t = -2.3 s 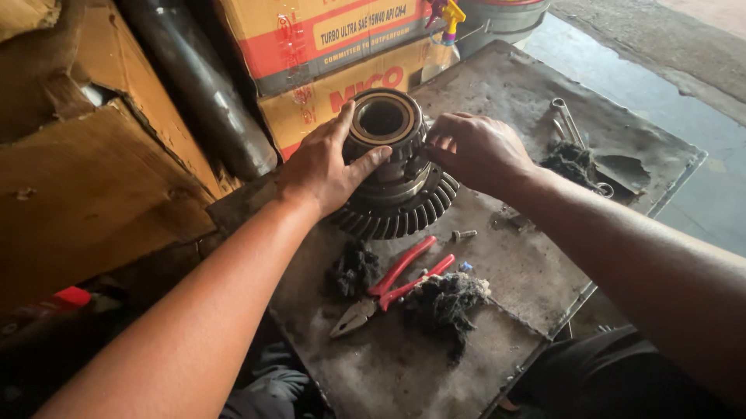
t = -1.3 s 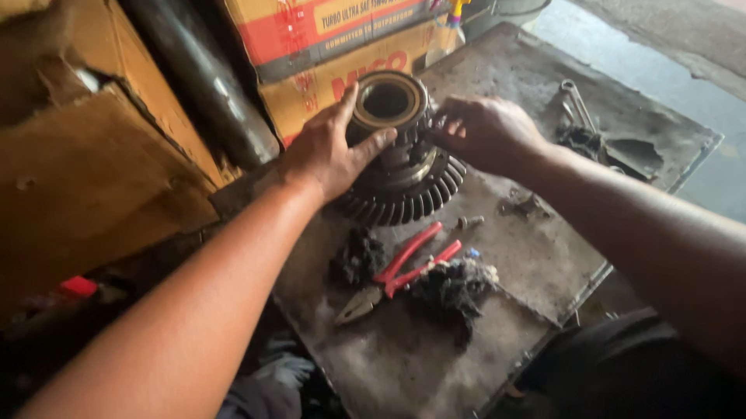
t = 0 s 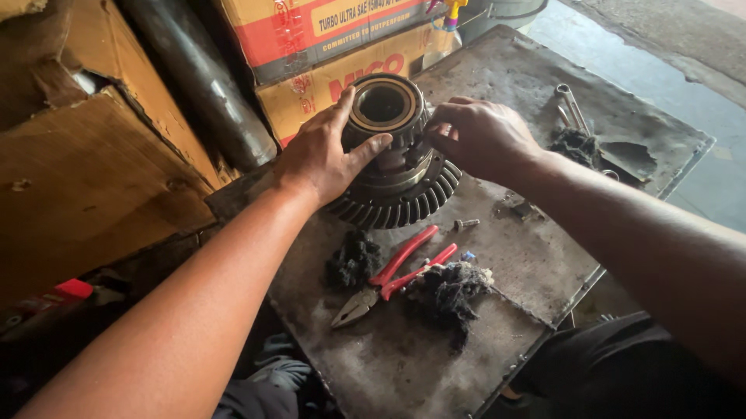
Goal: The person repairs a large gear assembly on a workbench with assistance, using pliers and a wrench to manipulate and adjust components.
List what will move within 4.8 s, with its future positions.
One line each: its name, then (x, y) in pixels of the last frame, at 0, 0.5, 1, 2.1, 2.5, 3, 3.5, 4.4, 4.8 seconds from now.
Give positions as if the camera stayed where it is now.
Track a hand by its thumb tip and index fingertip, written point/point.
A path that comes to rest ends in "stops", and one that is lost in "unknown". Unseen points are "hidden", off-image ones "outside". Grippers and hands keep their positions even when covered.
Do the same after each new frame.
black cotton rag: (575, 148) (575, 148) (575, 148) (575, 148) (575, 148) (575, 148) (575, 148) (575, 148) (557, 160)
left hand: (387, 142)/(342, 86) (385, 145)/(340, 87) (385, 144)/(342, 86) (383, 147)/(340, 85) (384, 149)/(342, 84) (383, 151)/(341, 84) (384, 153)/(344, 86) (381, 157)/(342, 87) (381, 160)/(346, 89)
right hand: (424, 137)/(431, 132) (422, 141)/(432, 132) (414, 140)/(427, 129) (418, 139)/(433, 134) (422, 143)/(437, 136) (418, 137)/(433, 123) (425, 143)/(432, 133) (533, 120)/(550, 98) (563, 158)/(575, 148)

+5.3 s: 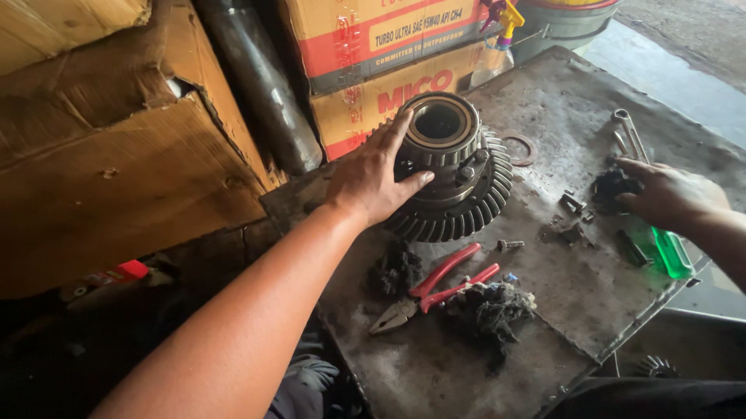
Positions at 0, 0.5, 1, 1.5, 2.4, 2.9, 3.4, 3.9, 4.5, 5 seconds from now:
black cotton rag: (614, 190) (667, 107) (536, 162) stops
left hand: (429, 178)/(404, 107) (429, 181)/(408, 110) (440, 185)/(415, 104) (430, 186)/(408, 108) (426, 186)/(405, 113) (426, 185)/(406, 109) (422, 185)/(404, 109) (420, 185)/(404, 111) stops
right hand: (618, 200)/(619, 157) (665, 87)/(651, 113) (590, 190)/(590, 189) (578, 185)/(582, 181) (637, 173)/(625, 172) (672, 177)/(668, 181) (622, 217)/(647, 230) (671, 186)/(665, 190) (555, 224)/(560, 222) (511, 256)/(512, 248)

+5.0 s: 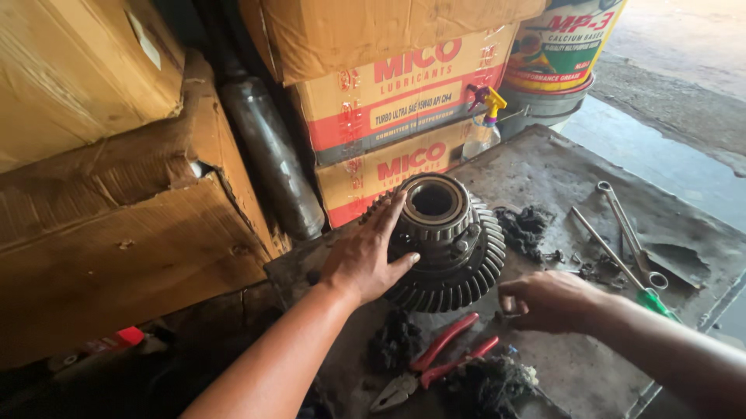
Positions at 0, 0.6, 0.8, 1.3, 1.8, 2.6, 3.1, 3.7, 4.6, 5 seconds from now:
steel hex bolt: (507, 314) (547, 327) stops
dark hex bolt: hidden hidden hidden hidden hidden (570, 273) (564, 242) (415, 240) (404, 242) (405, 241)
left hand: (416, 257)/(399, 189) (415, 255)/(393, 185) (410, 252)/(380, 187) (409, 250)/(381, 190) (407, 256)/(374, 199) (405, 254)/(377, 205) (399, 266)/(381, 213) (397, 267)/(379, 218) (412, 248)/(401, 234) (423, 246)/(403, 237)
right hand: (509, 319)/(510, 310) (566, 261)/(550, 239) (570, 255)/(562, 243) (567, 259)/(557, 252) (573, 247)/(570, 234) (567, 286)/(568, 269) (554, 243)/(560, 242) (431, 256)/(410, 231) (455, 206)/(441, 178) (491, 201)/(491, 179)

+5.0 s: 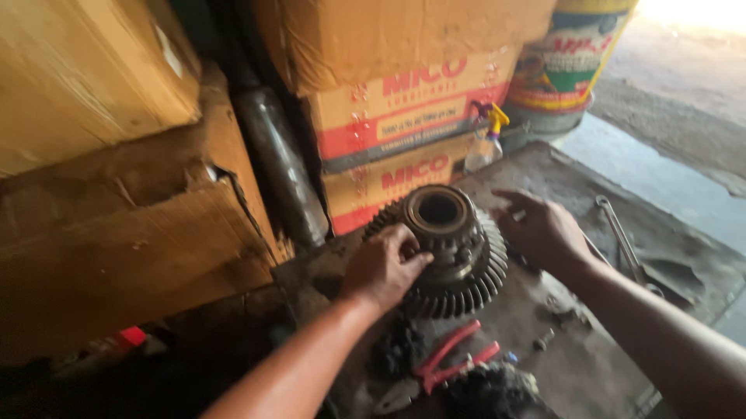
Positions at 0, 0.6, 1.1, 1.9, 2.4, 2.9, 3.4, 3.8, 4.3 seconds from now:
steel ring wrench: (626, 247) (626, 247) (626, 247) (626, 247) (626, 247) (626, 247) (649, 239) (631, 248) (633, 206)
left hand: (430, 257)/(411, 247) (434, 267)/(409, 259) (433, 271)/(410, 256) (496, 374)/(490, 357) (505, 355)/(498, 340) (594, 286)/(576, 274) (471, 225)/(461, 219) (441, 226)/(431, 225) (445, 242)/(435, 238)
right hand: (496, 215)/(496, 194) (481, 221)/(480, 194) (458, 237)/(458, 204) (606, 256)/(620, 242) (549, 353)/(535, 328) (603, 248)/(600, 242) (626, 262)/(634, 266) (626, 272)/(634, 261) (626, 222)/(642, 216)

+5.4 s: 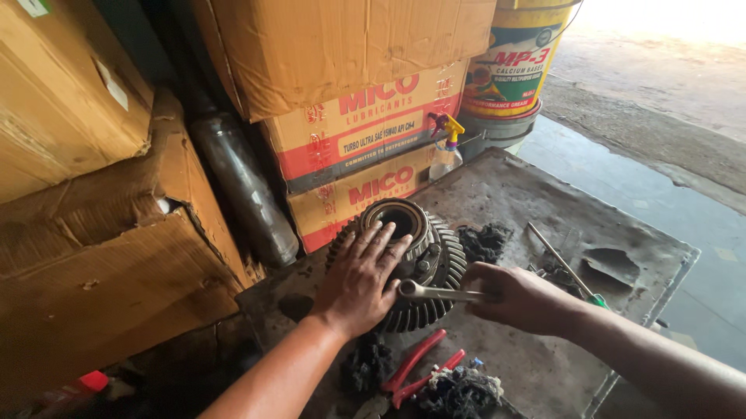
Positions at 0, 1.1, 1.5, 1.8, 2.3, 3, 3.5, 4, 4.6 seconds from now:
steel ring wrench: (478, 297) (502, 300) (486, 332) (477, 321) (489, 287) (521, 292) (497, 278) (500, 261) (502, 257)
left hand: (399, 285)/(405, 233) (404, 286)/(404, 228) (404, 287)/(403, 229) (403, 287)/(402, 229) (404, 286)/(402, 229) (412, 283)/(399, 228) (421, 281)/(403, 223) (426, 286)/(414, 220) (426, 278)/(417, 216)
right hand: (468, 309)/(465, 292) (486, 280)/(474, 280) (464, 300)/(466, 311) (466, 289)/(466, 304) (505, 292)/(490, 304) (538, 292)/(495, 278) (485, 276)/(489, 284) (430, 259)/(445, 251) (430, 255)/(445, 252)

